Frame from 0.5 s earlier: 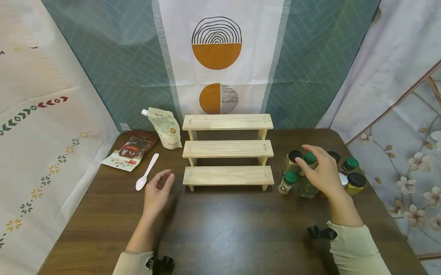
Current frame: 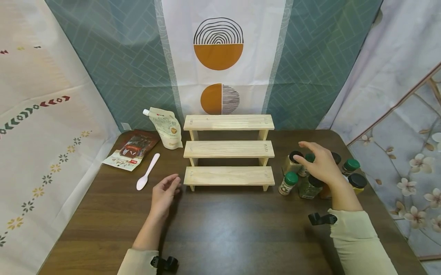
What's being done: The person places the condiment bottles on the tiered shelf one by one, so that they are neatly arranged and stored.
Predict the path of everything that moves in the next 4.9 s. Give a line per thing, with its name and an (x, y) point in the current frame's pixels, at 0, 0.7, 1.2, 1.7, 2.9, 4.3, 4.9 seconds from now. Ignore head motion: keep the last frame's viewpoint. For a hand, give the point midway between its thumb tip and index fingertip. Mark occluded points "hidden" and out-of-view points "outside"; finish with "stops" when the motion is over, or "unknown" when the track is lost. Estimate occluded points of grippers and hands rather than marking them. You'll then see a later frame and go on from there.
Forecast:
black-capped jar of beige powder: (291, 163) (291, 163) (291, 162) (292, 160) (291, 142) (255, 118) (238, 113)
left hand: (176, 178) (183, 179) stops
right hand: (295, 150) (292, 157) (292, 157) (291, 154) (292, 131) (254, 106) (235, 101)

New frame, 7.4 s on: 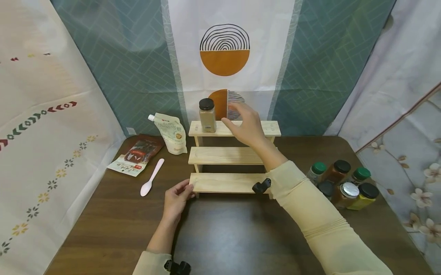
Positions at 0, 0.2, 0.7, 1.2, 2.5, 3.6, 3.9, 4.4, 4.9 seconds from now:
green-capped shaker with blue and white label: (316, 172) (316, 172) (316, 172) hidden (316, 174) (313, 163) (311, 155) (303, 140) (286, 125)
right hand: (223, 111) (231, 115) (252, 123) (273, 133) (315, 160) (313, 157) (311, 147) (302, 130) (286, 114)

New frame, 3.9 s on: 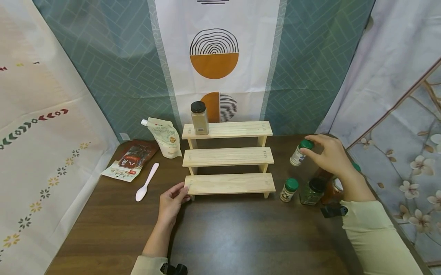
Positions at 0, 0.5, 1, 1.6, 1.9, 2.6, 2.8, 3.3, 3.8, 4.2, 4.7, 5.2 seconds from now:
green-capped shaker with blue and white label: (301, 153) (292, 138) (275, 124) (247, 119) (236, 118) (226, 117) stops
right hand: (301, 145) (292, 129) (275, 114) (244, 107) (231, 107) (220, 108) (224, 108) (242, 115) (257, 129) (270, 136) (287, 141) (308, 145)

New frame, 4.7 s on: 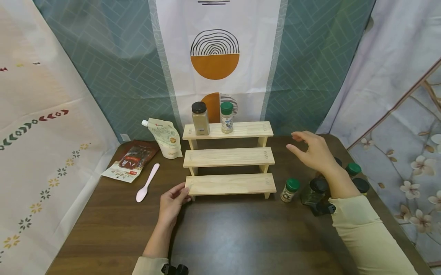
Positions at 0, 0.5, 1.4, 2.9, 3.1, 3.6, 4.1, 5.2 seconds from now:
black-capped jar of red powder: (336, 163) (336, 163) (327, 168) (309, 142) (302, 138) (287, 124) (273, 117) (256, 116)
right hand: (288, 141) (308, 146) (326, 160) (307, 134) (301, 129) (287, 113) (271, 106) (256, 102)

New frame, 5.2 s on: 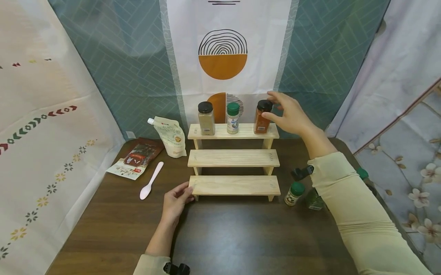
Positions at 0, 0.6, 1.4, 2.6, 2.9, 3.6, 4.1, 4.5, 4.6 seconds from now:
green-capped shaker with red and white label: (362, 174) (362, 174) hidden (358, 177) (357, 176) (344, 161) (319, 154) (301, 153) (297, 152)
right hand: (264, 103) (283, 128) (320, 145) (356, 169) (355, 171) (346, 151) (319, 145) (301, 144) (297, 143)

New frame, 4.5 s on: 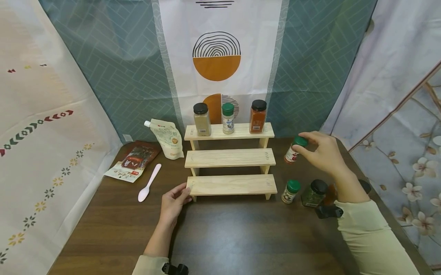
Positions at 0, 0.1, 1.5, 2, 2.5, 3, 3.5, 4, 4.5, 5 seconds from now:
green-capped shaker with red and white label: (295, 150) (291, 150) (227, 147) (211, 146) (201, 148) stops
right hand: (295, 142) (291, 141) (221, 138) (204, 138) (195, 140) (206, 141) (226, 150) (243, 157) (262, 163) (277, 171)

